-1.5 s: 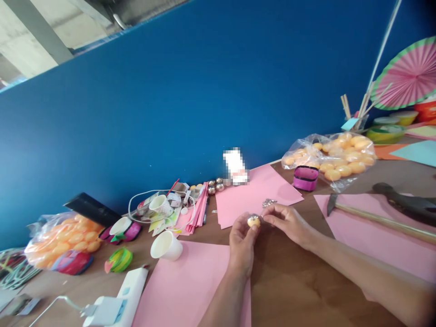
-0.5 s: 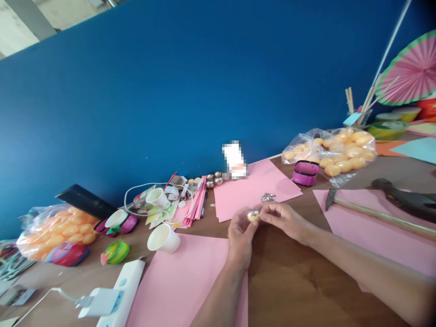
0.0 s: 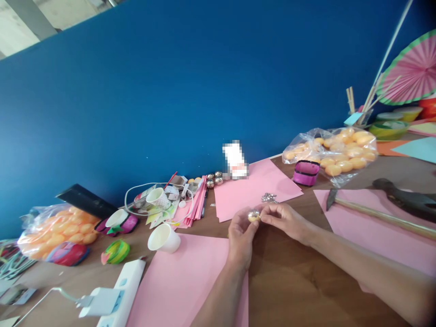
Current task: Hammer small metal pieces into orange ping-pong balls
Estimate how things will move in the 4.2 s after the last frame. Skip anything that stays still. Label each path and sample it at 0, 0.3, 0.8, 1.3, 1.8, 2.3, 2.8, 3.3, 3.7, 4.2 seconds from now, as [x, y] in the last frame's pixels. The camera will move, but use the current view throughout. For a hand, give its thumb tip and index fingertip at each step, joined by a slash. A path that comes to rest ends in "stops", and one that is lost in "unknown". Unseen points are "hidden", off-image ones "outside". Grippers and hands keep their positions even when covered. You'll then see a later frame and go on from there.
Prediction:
right hand: [215, 216]/[216, 223] [215, 218]/[216, 222] [216, 219]/[217, 218] [217, 219]/[218, 218] [216, 219]/[217, 218] [215, 217]/[215, 218] [214, 218]/[217, 220] [215, 219]/[218, 216] [213, 222]/[209, 211] [213, 224]/[205, 215]

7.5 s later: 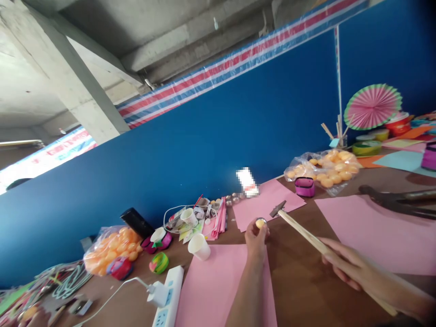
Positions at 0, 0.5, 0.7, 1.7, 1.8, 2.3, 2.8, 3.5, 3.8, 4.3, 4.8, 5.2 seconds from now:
orange ball with metal studs: [261, 223] [262, 224] [264, 225] [266, 229] [266, 229] [271, 230] [274, 230] [267, 227] [267, 226] [266, 227] [263, 223] [264, 222]
small hammer with light wooden handle: [322, 248] [325, 249] [326, 249] [311, 226] [309, 227] [308, 222] stops
left hand: [219, 225]/[213, 218] [220, 225]/[215, 219] [220, 225]/[215, 219] [217, 223]/[211, 219] [219, 224]/[212, 218] [226, 230]/[217, 216] [228, 230]/[217, 215] [216, 224]/[217, 216] [218, 224]/[216, 215] unknown
right hand: [278, 253]/[268, 240] [278, 253]/[268, 239] [279, 253]/[268, 238] [257, 223]/[249, 224] [257, 224]/[250, 224] [221, 224]/[219, 220] [221, 222]/[218, 221] [221, 230]/[215, 213] [223, 228]/[215, 216] stops

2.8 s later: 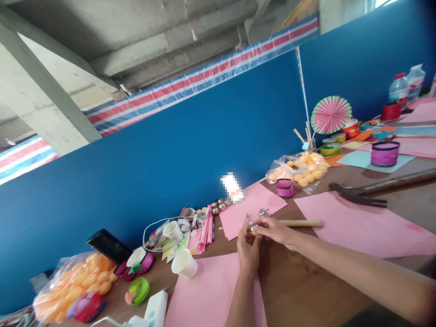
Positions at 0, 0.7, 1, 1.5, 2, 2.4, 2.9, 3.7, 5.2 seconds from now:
orange ball with metal studs: [255, 230] [248, 227] [248, 227] [247, 228] [245, 224] [245, 223] [248, 226] stops
left hand: [214, 235]/[202, 220] [202, 230]/[203, 222] [203, 231]/[201, 220] unknown

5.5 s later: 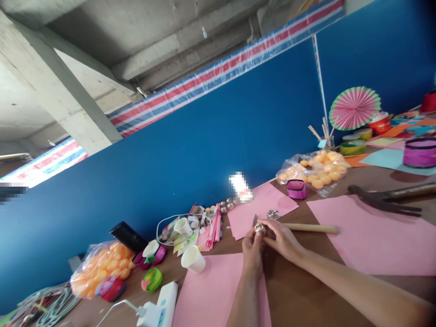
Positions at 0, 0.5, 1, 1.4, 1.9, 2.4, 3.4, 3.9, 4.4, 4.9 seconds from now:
orange ball with metal studs: [260, 229] [260, 231] [260, 230] [260, 231] [260, 231] [260, 229] [250, 227] [254, 224] [260, 225] [254, 221]
left hand: [213, 233]/[216, 227] [215, 235]/[212, 226] [213, 234]/[208, 223] [212, 233]/[208, 222] [215, 234]/[209, 223] [213, 233]/[207, 222] [204, 230]/[200, 222] [210, 232]/[205, 226] [214, 236]/[210, 222] [211, 231]/[205, 223]
right hand: [218, 235]/[211, 223] [218, 237]/[208, 226] [219, 235]/[210, 225] [219, 236]/[209, 224] [218, 236]/[208, 224] [220, 236]/[209, 225] [218, 242]/[205, 220] [249, 231]/[245, 232] [247, 230]/[240, 221] unknown

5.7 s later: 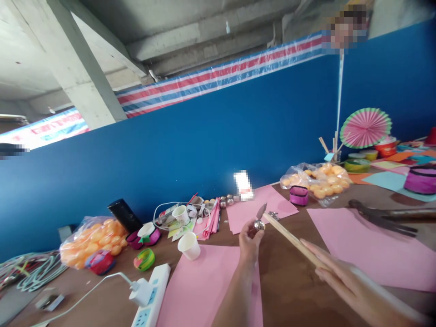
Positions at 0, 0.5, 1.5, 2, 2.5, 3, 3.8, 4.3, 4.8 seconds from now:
small hammer with light wooden handle: [302, 248] [303, 247] [303, 250] [302, 254] [306, 254] stops

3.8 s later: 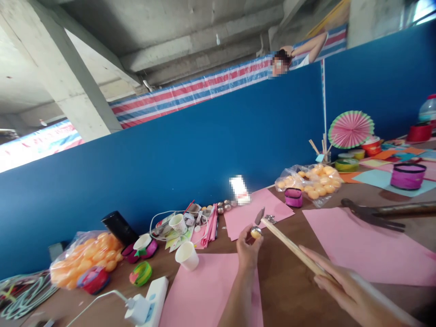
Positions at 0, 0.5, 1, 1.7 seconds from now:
left hand: [215, 238]/[207, 227] [216, 239]/[207, 227] [215, 239]/[205, 227] [208, 233]/[201, 223]

